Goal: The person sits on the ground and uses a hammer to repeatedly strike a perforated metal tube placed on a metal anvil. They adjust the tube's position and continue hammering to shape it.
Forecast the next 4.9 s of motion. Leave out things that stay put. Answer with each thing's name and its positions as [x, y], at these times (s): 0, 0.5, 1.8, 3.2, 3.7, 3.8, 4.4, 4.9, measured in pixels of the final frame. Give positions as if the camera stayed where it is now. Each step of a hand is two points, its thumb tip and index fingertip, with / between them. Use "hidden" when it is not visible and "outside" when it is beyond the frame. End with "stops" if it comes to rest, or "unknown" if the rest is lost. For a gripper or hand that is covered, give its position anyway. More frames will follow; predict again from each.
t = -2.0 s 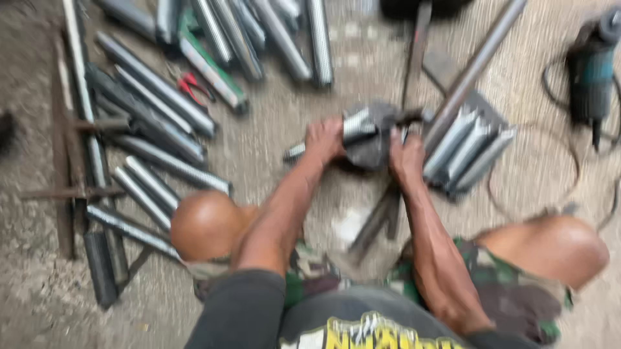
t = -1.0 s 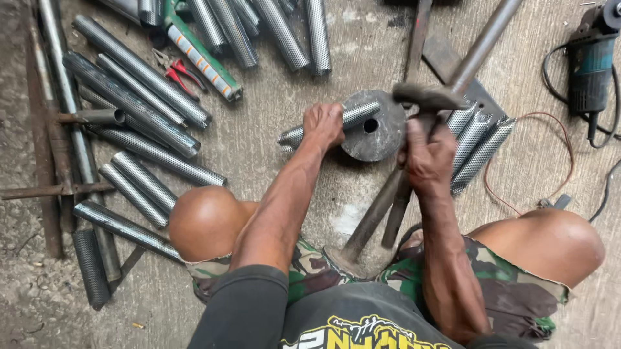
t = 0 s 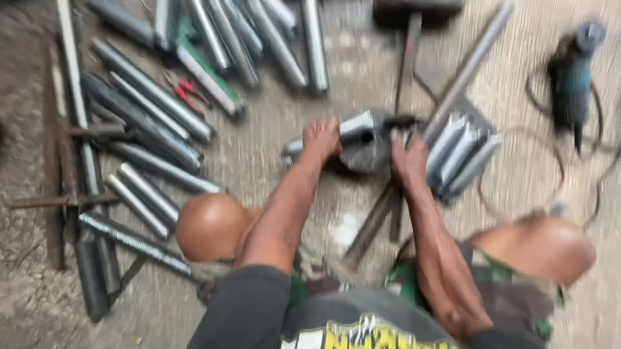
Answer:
hammer with metal handle: [402, 157] [422, 164] [400, 151] [416, 153] [423, 148] [420, 147] [408, 154] [443, 143]
perforated metal tube with crimped ends: [328, 135] [325, 133] [321, 138] [344, 145] [339, 143] [338, 142] [333, 145] [325, 140]
left hand: [340, 134]/[333, 121] [334, 131]/[334, 136] [335, 132]/[332, 131] [364, 153]/[349, 130] [350, 142]/[344, 127] [350, 148]/[341, 131] [347, 152]/[335, 140] [340, 151]/[338, 146]
right hand: [392, 132]/[403, 146] [436, 142]/[408, 134] [390, 135]/[399, 146] [417, 136]/[406, 145] [419, 131]/[410, 140] [419, 131]/[408, 141] [402, 138]/[399, 146] [437, 129]/[438, 130]

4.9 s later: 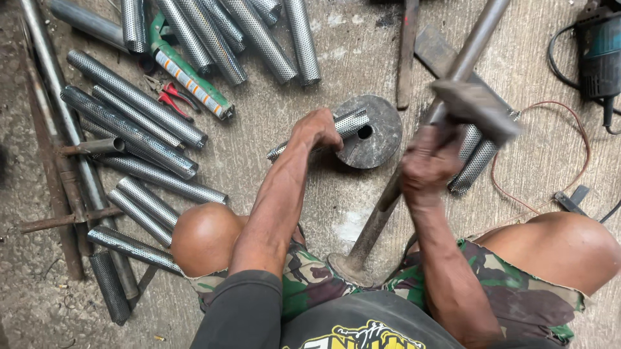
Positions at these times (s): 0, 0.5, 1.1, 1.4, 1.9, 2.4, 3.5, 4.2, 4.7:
hammer with metal handle: [441, 141] [438, 133] [417, 150] [402, 157] [396, 146] [440, 132] [440, 132] [405, 153] [392, 153]
perforated metal tube with crimped ends: [319, 136] [317, 137] [321, 132] [320, 132] [323, 131] [327, 133] [318, 134] [302, 123] [312, 141]
left hand: [337, 146]/[334, 142] [335, 152]/[332, 144] [343, 146]/[335, 118] [340, 140]/[330, 128] [335, 129]/[334, 123] [338, 125]/[341, 130] [333, 144]/[331, 138] [314, 114]/[312, 103] [320, 154]/[317, 142]
right hand: [434, 126]/[436, 126] [428, 116]/[433, 128] [412, 128]/[408, 137] [393, 141]/[393, 150] [382, 135]/[385, 132] [419, 118]/[428, 118] [421, 115]/[432, 122] [403, 130]/[397, 141] [386, 135]/[382, 149]

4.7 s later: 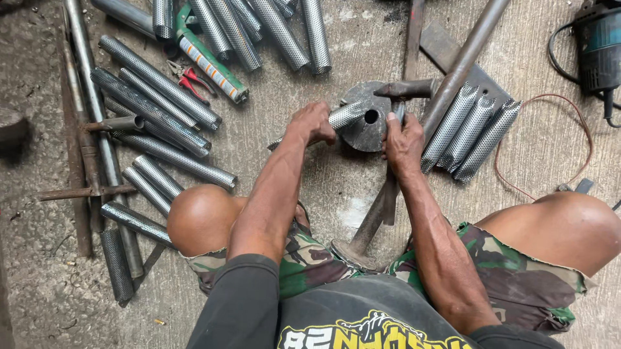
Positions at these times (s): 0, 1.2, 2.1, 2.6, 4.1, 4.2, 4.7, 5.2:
hammer with metal handle: [397, 131] [398, 132] [421, 129] [437, 113] [406, 127] [420, 113] [402, 129] [411, 133]
perforated metal tube with crimped ends: [320, 126] [325, 120] [330, 129] [328, 122] [329, 117] [326, 119] [329, 120] [310, 122]
left hand: [327, 139]/[325, 128] [337, 122]/[336, 119] [351, 138]/[339, 110] [340, 136]/[337, 128] [348, 128]/[338, 114] [346, 130]/[340, 119] [351, 129]/[341, 110] [333, 127]/[325, 116]
right hand: [391, 113]/[387, 127] [380, 118]/[394, 122] [422, 109]/[416, 122] [429, 101]/[429, 107] [403, 113]/[399, 124] [415, 99]/[412, 107] [393, 109]/[402, 117] [411, 110]/[406, 118]

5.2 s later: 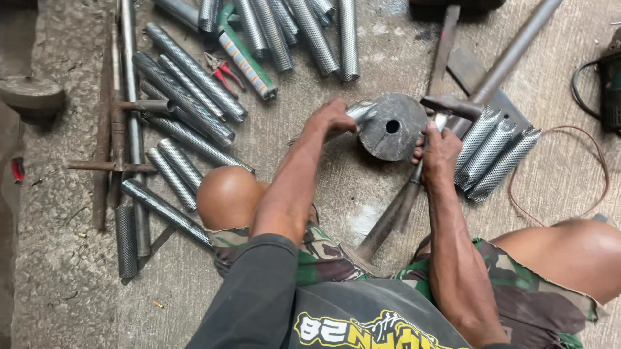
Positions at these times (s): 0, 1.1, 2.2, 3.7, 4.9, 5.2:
hammer with metal handle: [432, 145] [412, 145] [404, 134] [405, 135] [420, 130] [382, 153]
perforated metal tube with crimped ends: [333, 126] [321, 133] [328, 140] [328, 141] stops
left hand: [355, 133]/[348, 122] [339, 123]/[335, 127] [341, 131]/[339, 131] [343, 136]/[337, 131] [341, 145]/[336, 132] [343, 142]/[338, 132]
right hand: [435, 123]/[428, 131] [406, 127]/[409, 134] [402, 110]/[405, 114] [399, 109]/[399, 127] [425, 109]/[413, 121] [386, 127]/[387, 132]

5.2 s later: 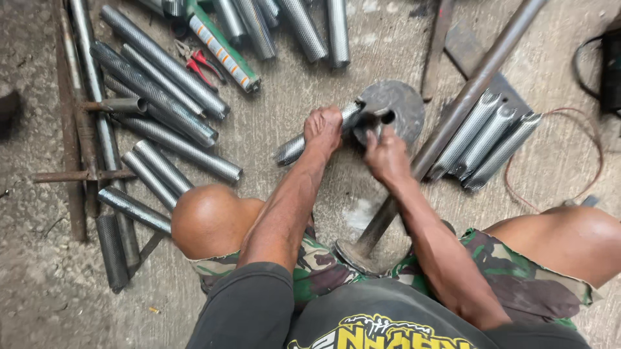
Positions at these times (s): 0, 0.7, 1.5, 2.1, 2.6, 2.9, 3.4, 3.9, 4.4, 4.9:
hammer with metal handle: [382, 150] [389, 152] [405, 137] [387, 158] [406, 149] [419, 136] [384, 151] [391, 157] [389, 155] [394, 158]
perforated metal tube with crimped ends: [317, 135] [325, 138] [319, 132] [317, 136] [318, 132] [318, 134] [318, 135] [331, 72] [367, 45] [366, 35]
left hand: [337, 132]/[331, 123] [336, 137]/[341, 114] [336, 132]/[330, 123] [334, 128]/[328, 125] [334, 123]/[325, 121] [337, 130]/[328, 121] [335, 127]/[326, 118] [350, 90]/[345, 53] [389, 73]/[378, 30] outside
right hand: [387, 123]/[387, 127] [379, 127]/[385, 138] [388, 117]/[389, 115] [368, 136]/[380, 143] [404, 118]/[398, 135] [415, 110]/[408, 122] [372, 125]/[381, 135] [392, 124]/[380, 138] [393, 124]/[381, 139] [380, 141]/[384, 149]

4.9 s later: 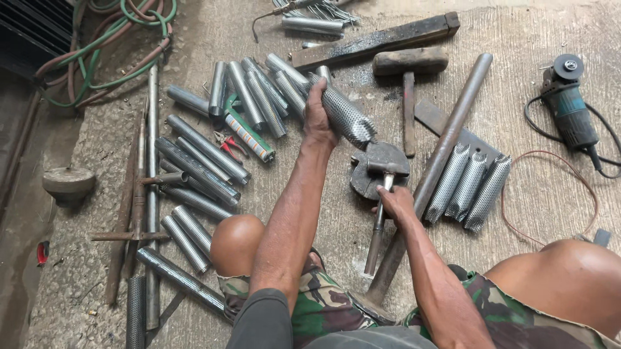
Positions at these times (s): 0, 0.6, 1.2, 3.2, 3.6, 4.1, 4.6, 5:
perforated metal tube with crimped ends: [340, 110] [442, 153] [441, 193] [492, 182] hidden hidden hidden hidden
perforated metal tube: [312, 26] [312, 26] [312, 26] [312, 26] [312, 26] [314, 24] [281, 48] [272, 75]
left hand: [328, 75]/[333, 85] [465, 131]/[439, 131] [454, 189]/[434, 186] [290, 95]/[244, 90] [288, 96]/[243, 90] [286, 91]/[241, 87] [283, 94]/[239, 84] [261, 88]/[240, 85]
right hand: [371, 191]/[378, 199] [436, 163]/[443, 158] [457, 167]/[483, 184] [468, 189]/[496, 192] [368, 78]/[385, 82] [338, 37]/[343, 20] [299, 74]/[314, 64] [310, 83]/[316, 78]

